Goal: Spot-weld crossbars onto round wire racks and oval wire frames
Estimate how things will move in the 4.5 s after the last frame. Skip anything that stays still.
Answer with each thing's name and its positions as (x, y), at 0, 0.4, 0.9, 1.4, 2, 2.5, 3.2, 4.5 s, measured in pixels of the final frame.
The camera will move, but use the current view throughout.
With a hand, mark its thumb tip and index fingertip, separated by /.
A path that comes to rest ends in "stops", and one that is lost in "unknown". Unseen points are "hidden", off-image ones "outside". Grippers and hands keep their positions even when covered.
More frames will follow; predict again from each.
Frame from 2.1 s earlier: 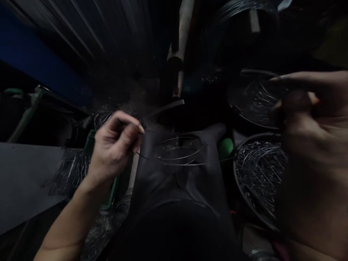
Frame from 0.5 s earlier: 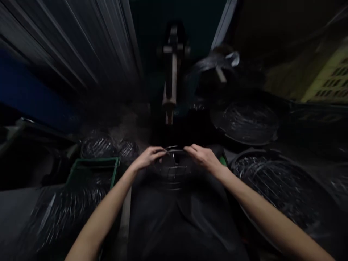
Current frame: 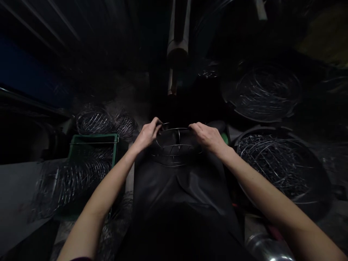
oval wire frame with crossbars: (177, 146) (177, 141) (173, 112) (172, 109) (171, 104) (170, 104) (171, 105) (169, 129)
thin wire ring: (177, 139) (178, 133) (173, 106) (172, 103) (171, 100) (170, 99) (171, 100) hidden
left hand: (165, 128)/(166, 126) (168, 128)/(173, 127) (164, 102)/(165, 107) (164, 99)/(165, 103) (162, 98)/(164, 101) (162, 95)/(164, 99) (163, 95)/(164, 98) (153, 118)/(155, 122)
right hand: (196, 132)/(189, 129) (195, 127)/(190, 127) (190, 101)/(182, 100) (186, 98)/(181, 98) (185, 96)/(182, 96) (184, 95)/(182, 94) (183, 95)/(180, 94) (187, 124)/(185, 124)

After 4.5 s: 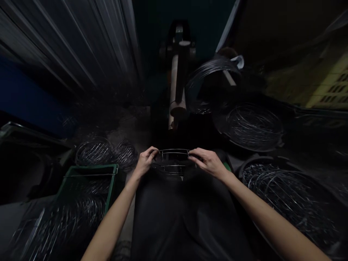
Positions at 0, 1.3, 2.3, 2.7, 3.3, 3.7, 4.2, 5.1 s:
oval wire frame with crossbars: (173, 162) (176, 154) (173, 137) (171, 139) (179, 139) (172, 141) (171, 137) (176, 139)
left hand: (158, 150)/(159, 153) (171, 148)/(172, 149) (168, 129)/(167, 132) (167, 128)/(167, 131) (163, 128)/(163, 127) (172, 137)/(171, 133) (169, 134)/(168, 132) (166, 133)/(164, 129)
right hand: (190, 157)/(189, 156) (185, 152)/(178, 151) (179, 130)/(178, 130) (178, 129)/(178, 129) (194, 131)/(190, 132) (180, 136)/(178, 136) (179, 131)/(179, 131) (195, 132)/(192, 134)

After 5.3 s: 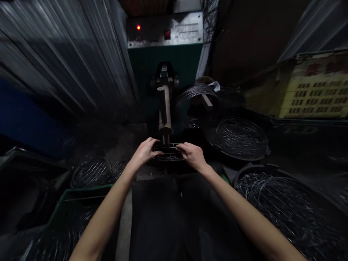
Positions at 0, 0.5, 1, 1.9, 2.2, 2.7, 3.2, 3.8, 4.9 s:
oval wire frame with crossbars: (169, 153) (164, 156) (164, 156) (168, 158) (166, 154) (162, 154) (169, 153) (174, 156) (168, 162)
left hand: (163, 153)/(161, 144) (164, 151)/(163, 148) (164, 149)/(163, 147) (165, 154)/(165, 150) (164, 153)/(163, 150) (163, 149)/(162, 149) (164, 149)/(162, 149) (163, 153)/(162, 152) (165, 161)/(165, 158)
right hand: (178, 149)/(176, 149) (171, 149)/(171, 148) (170, 146)/(170, 145) (173, 152)/(172, 152) (172, 150)/(172, 149) (171, 146)/(170, 146) (191, 146)/(189, 146) (191, 150)/(190, 152) (175, 156)/(175, 157)

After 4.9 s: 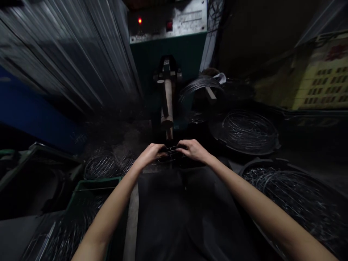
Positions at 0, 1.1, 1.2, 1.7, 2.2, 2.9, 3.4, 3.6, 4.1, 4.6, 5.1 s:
oval wire frame with crossbars: (170, 154) (170, 147) (171, 146) (175, 151) (175, 158) (170, 152) (169, 150) (168, 148) (168, 147) (171, 146) (172, 153)
left hand: (167, 154)/(168, 151) (166, 143)/(165, 139) (166, 142)/(165, 139) (164, 147)/(162, 139) (164, 150)/(167, 148) (165, 149)/(166, 146) (165, 147)/(166, 145) (165, 145)/(166, 142) (165, 144)/(165, 141) (162, 144)/(162, 141) (168, 148)/(168, 144)
right hand: (177, 149)/(178, 149) (182, 134)/(181, 134) (191, 133)/(189, 132) (184, 145)/(182, 146) (182, 152)/(181, 151) (177, 145)/(177, 146) (177, 143)/(177, 144) (176, 141)/(176, 142) (175, 139)/(174, 140) (191, 140)/(189, 140) (178, 147)/(175, 146)

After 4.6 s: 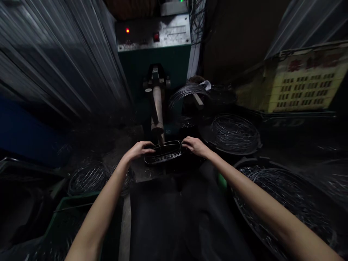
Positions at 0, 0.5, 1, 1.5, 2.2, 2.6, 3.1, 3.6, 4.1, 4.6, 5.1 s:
oval wire frame with crossbars: (164, 152) (165, 160) (166, 159) (166, 156) (173, 156) (172, 155) (165, 153) (164, 149) (164, 154) (167, 152) (164, 152)
left hand: (154, 151)/(154, 148) (160, 155)/(160, 151) (159, 156)/(159, 150) (156, 155)/(156, 150) (158, 153)/(156, 155) (159, 157)/(158, 153) (157, 151)/(157, 148) (157, 148)/(157, 144) (158, 148)/(158, 145) (151, 149)/(150, 144) (156, 149)/(157, 144)
right hand: (183, 145)/(181, 146) (170, 153)/(167, 152) (175, 152)/(168, 147) (173, 152)/(165, 148) (173, 157)/(165, 151) (177, 155)/(169, 151) (173, 150)/(170, 146) (172, 145)/(169, 142) (173, 145)/(169, 141) (180, 144)/(177, 145) (172, 143)/(171, 145)

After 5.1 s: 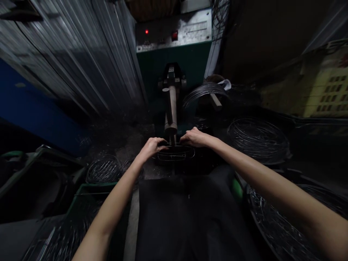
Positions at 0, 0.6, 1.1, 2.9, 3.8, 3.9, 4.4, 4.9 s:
oval wire frame with crossbars: hidden hidden hidden hidden hidden hidden (325, 224) outside
right hand: (184, 143)/(183, 146) (183, 143)/(181, 144) (185, 142)/(181, 144) (195, 193)/(190, 189) (245, 131)/(246, 132) (249, 128)/(250, 128) (281, 216)/(279, 218) unknown

